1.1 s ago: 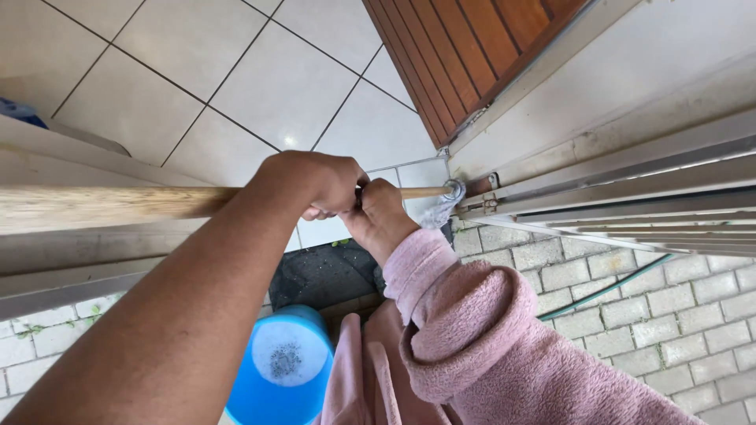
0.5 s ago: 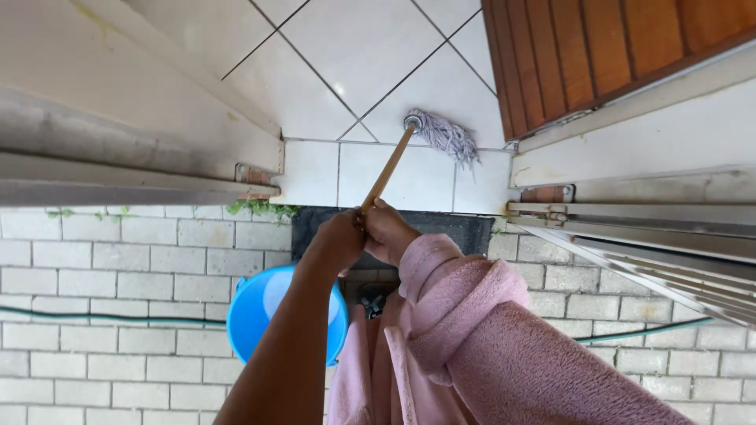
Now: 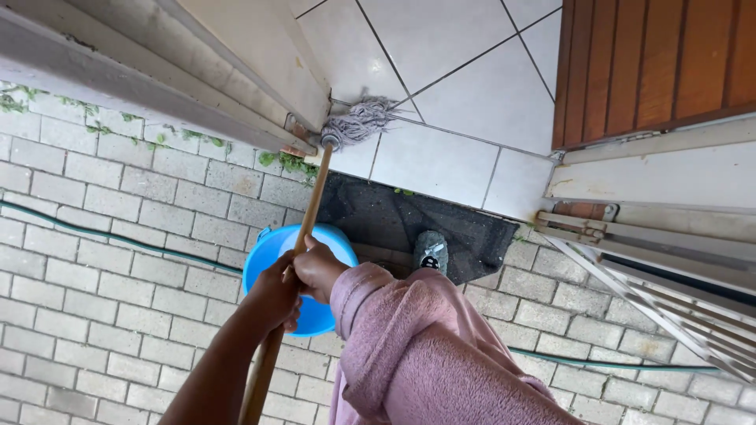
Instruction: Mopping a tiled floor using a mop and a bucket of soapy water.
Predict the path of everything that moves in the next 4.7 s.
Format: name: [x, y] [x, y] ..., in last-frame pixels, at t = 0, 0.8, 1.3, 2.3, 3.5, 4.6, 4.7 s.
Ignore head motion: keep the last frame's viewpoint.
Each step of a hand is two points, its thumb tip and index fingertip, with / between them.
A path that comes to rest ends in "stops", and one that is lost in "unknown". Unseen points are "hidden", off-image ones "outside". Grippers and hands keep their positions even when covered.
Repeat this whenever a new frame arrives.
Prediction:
wooden-handled string mop: [307, 227] [477, 252] [336, 217] [485, 270] [296, 392] outside outside
left hand: [305, 268]/[303, 251] [448, 287]/[447, 276] [309, 278]/[316, 248] [472, 317]/[469, 303] outside outside outside
right hand: [296, 263]/[306, 233] [447, 259]/[438, 262] [310, 237]/[320, 231] [455, 292]/[453, 283] [288, 422]/[271, 423] outside outside

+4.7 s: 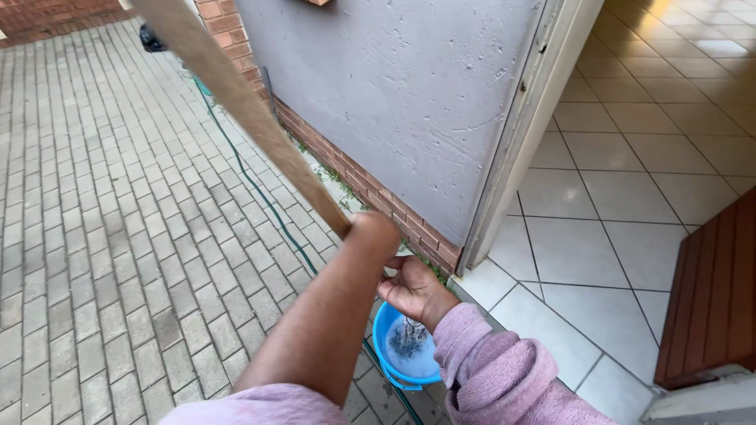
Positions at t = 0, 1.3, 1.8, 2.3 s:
wooden-handled string mop: [331, 215] [391, 260] stops
left hand: [361, 250]/[369, 251] [412, 339]/[399, 331] [405, 319]/[376, 309] [395, 309]/[377, 308]
right hand: [381, 256]/[369, 253] [460, 348]/[460, 349] [451, 348]/[478, 359] [452, 345]/[465, 345]

